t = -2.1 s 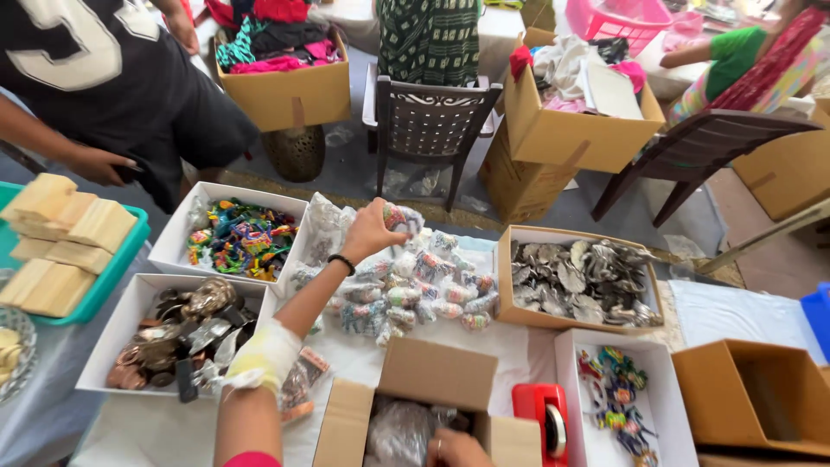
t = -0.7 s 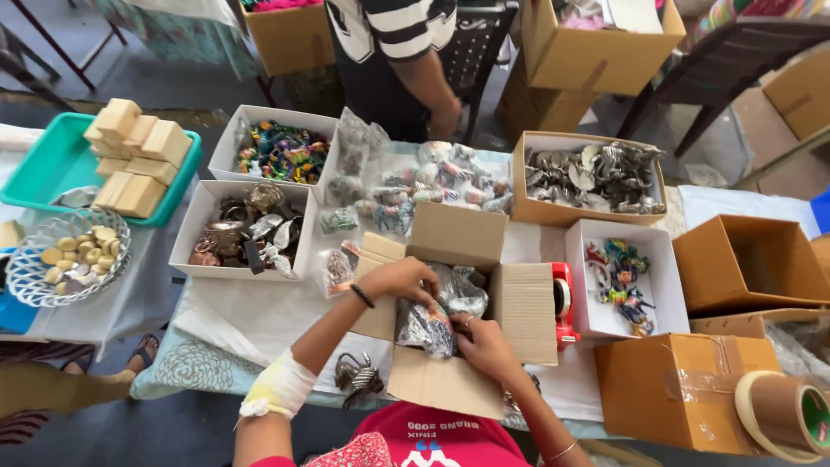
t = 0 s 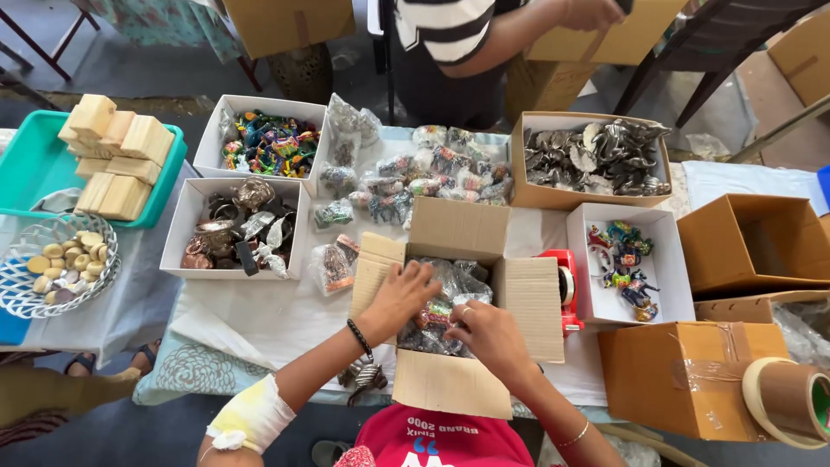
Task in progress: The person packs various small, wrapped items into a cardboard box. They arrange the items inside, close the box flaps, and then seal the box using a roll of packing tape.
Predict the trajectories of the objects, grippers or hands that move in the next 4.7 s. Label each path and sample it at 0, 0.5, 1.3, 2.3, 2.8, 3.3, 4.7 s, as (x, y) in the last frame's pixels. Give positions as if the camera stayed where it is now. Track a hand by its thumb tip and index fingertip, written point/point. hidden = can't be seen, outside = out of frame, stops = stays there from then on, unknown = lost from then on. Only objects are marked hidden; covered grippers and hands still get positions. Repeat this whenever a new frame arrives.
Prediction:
small brown cardboard box with flaps: (450, 307) (450, 307) (450, 307) (450, 307) (450, 307) (450, 307) (455, 290)
wrapped blue elephant figurine: hidden hidden (392, 160) (394, 152) (384, 137) stops
wrapped white painted figurine: hidden hidden hidden hidden (449, 155) (427, 155) hidden
left hand: (420, 319)/(433, 288) (426, 272)/(421, 260) (392, 174)/(387, 162) (391, 162)/(391, 153) (439, 160)/(433, 147) (416, 142)/(428, 148) (410, 244)/(411, 218)

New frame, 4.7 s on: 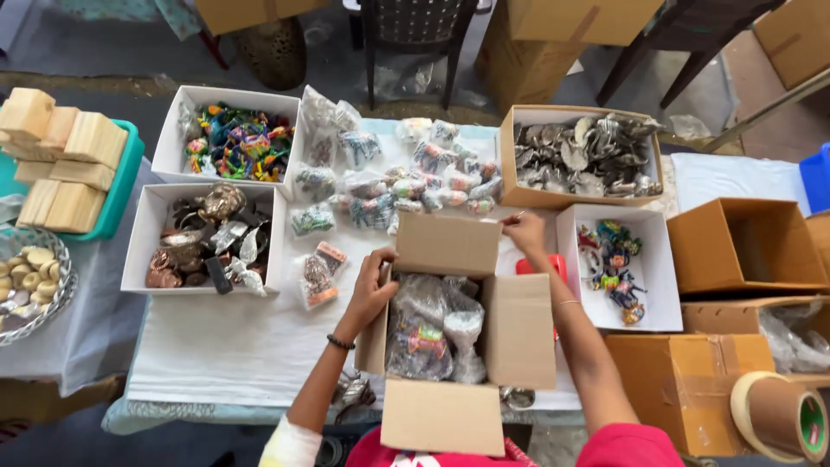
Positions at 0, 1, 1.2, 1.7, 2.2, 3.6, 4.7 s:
small brown cardboard box with flaps: (441, 327) (433, 356) (437, 357) (430, 340) (430, 334) (437, 357) (441, 349)
small wrapped pink and white figurine: (510, 222) (529, 259) (463, 312) (454, 306) stops
wrapped green and white figurine: hidden hidden hidden (454, 189) (464, 191) (418, 310) (410, 313)
left hand: (392, 285)/(392, 256) (377, 322)/(387, 281) (378, 327)/(390, 285) (382, 316)/(391, 287) (377, 309)/(391, 294) (414, 308)/(392, 303) (408, 325)/(370, 265)
right hand: (500, 224)/(501, 219) (557, 256)/(555, 248) (473, 314)/(466, 311) (456, 170)/(455, 163) (458, 200)/(464, 191) (444, 304)/(443, 289) (475, 238)/(471, 233)

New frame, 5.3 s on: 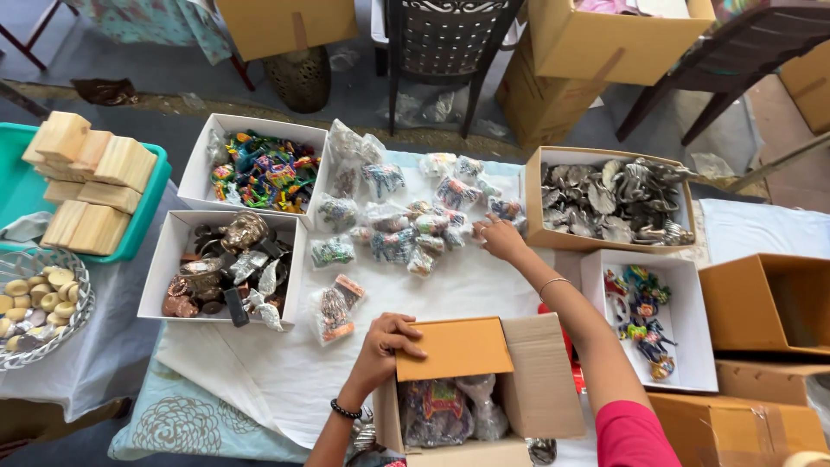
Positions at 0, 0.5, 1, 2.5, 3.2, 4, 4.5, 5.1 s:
small wrapped patterned figurine: (481, 231) (501, 217) (483, 438) (473, 382) hidden hidden hidden hidden
left hand: (415, 357)/(423, 353) (416, 346)/(420, 340) (405, 324)/(400, 330) (377, 353)/(379, 345) (432, 380)/(386, 320) (456, 390)/(396, 331) (458, 395)/(391, 333) (437, 389)/(406, 338)
right hand: (480, 247)/(473, 224) (504, 225)/(506, 218) (497, 443)/(473, 414) (486, 418)/(492, 403) (492, 446)/(473, 422) (476, 428)/(469, 390) (469, 412)/(473, 341) (484, 401)/(502, 348)

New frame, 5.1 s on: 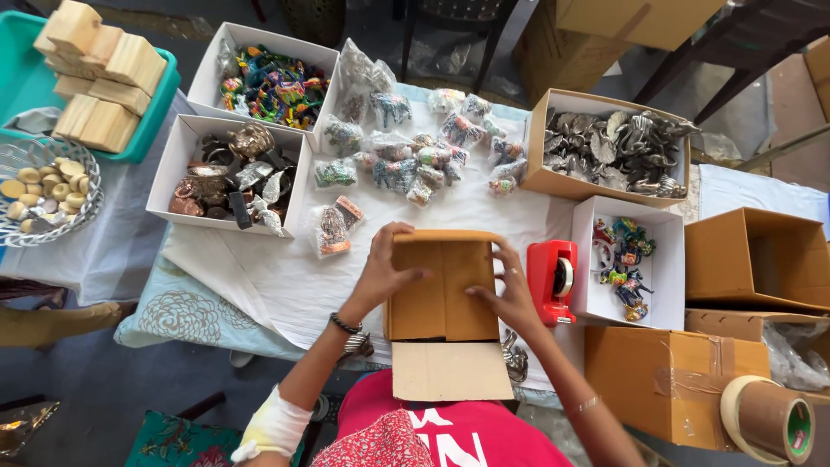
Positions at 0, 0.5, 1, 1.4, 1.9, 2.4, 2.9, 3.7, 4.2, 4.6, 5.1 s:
small brown cardboard box with flaps: (442, 288) (441, 287) (441, 288) (455, 276) (475, 264) (476, 262) (474, 266) (474, 265) (475, 257) (483, 259) (472, 261)
brown packing tape roll: (777, 420) (777, 420) (777, 420) (777, 420) (777, 420) (777, 420) (777, 420) (777, 420) (777, 420) (777, 420) (791, 385)
left hand: (428, 274)/(403, 228) (399, 288)/(416, 265) (406, 288)/(402, 252) (418, 270)/(413, 227) (465, 253)/(455, 206) (493, 226)/(489, 198) (493, 220)/(488, 189) (509, 246)/(492, 199) (493, 259)/(495, 208) (504, 250)/(509, 212) (492, 252)/(500, 217)
right hand: (469, 292)/(491, 247) (476, 305)/(516, 263) (495, 276)/(493, 248) (516, 270)/(509, 242) (463, 314)/(472, 274) (461, 310)/(471, 278) (490, 315)/(509, 269) (459, 310)/(473, 278) (501, 300)/(503, 283) (664, 359)/(659, 353) (758, 407)/(790, 405)

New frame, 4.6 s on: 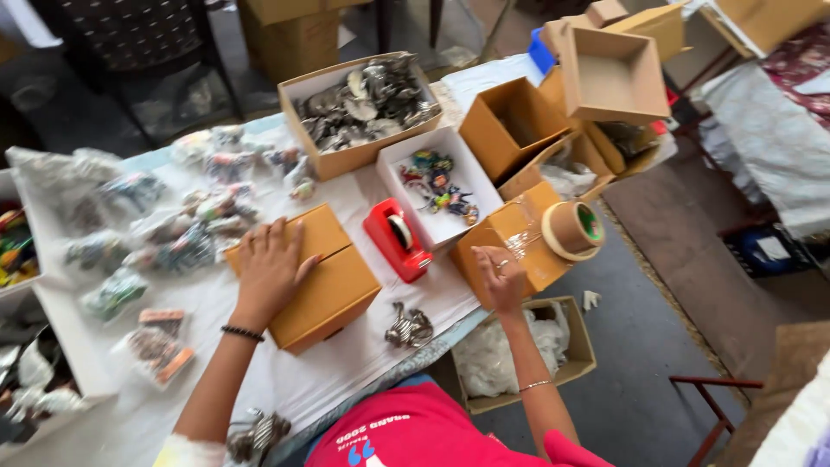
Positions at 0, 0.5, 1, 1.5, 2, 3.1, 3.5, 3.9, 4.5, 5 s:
small brown cardboard box with flaps: (306, 276) (301, 284) (293, 290) (305, 281) stops
brown packing tape roll: (575, 227) (565, 207) (325, 234) (287, 227) (280, 230) (283, 221) (286, 226) (285, 238) (279, 246) (278, 253)
left hand: (315, 257)/(297, 222) (312, 264)/(298, 230) (277, 259)/(284, 249) (296, 262)/(293, 244) (288, 260)/(278, 242) (274, 260)/(270, 236) (288, 266)/(284, 244) (293, 264)/(280, 234) (279, 272)/(278, 249) (253, 265)/(268, 246)
right hand: (482, 251)/(478, 249) (560, 236)/(574, 220) (344, 255)/(341, 250) (302, 255)/(295, 240) (303, 259)/(301, 247) (300, 251)/(299, 234) (297, 254)/(293, 237) (308, 240)/(295, 226) (301, 261)/(292, 248) (299, 256)/(309, 246)

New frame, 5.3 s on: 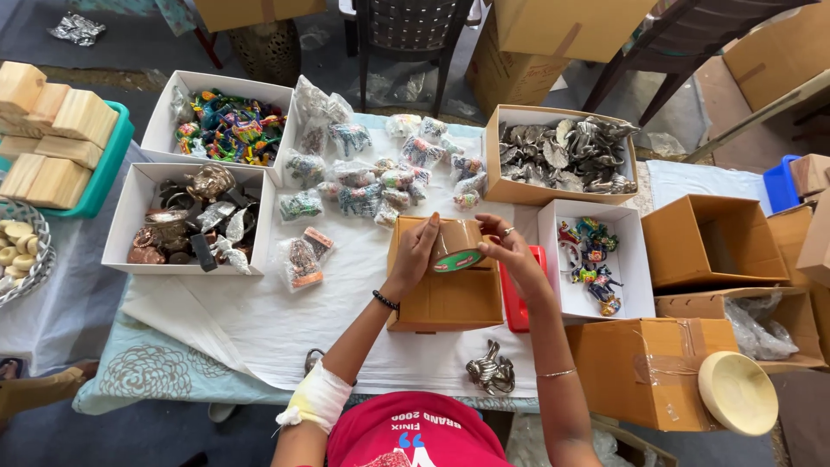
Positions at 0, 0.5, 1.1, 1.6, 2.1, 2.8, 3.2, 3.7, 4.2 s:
left hand: (435, 221)/(441, 239) (437, 211)/(431, 238) (443, 213)/(430, 238) (443, 212)/(432, 239) (445, 215)/(433, 241) (470, 260)/(465, 241) (464, 263)/(464, 246) (471, 273)/(466, 255) (474, 277)/(466, 265)
right hand: (481, 245)/(477, 219) (478, 246)/(472, 231) (473, 249)/(470, 238) (475, 252)/(467, 237) (480, 255)/(469, 239) (487, 245)/(479, 224) (478, 248)/(469, 230) (488, 245)/(476, 238) (470, 258)/(471, 244)

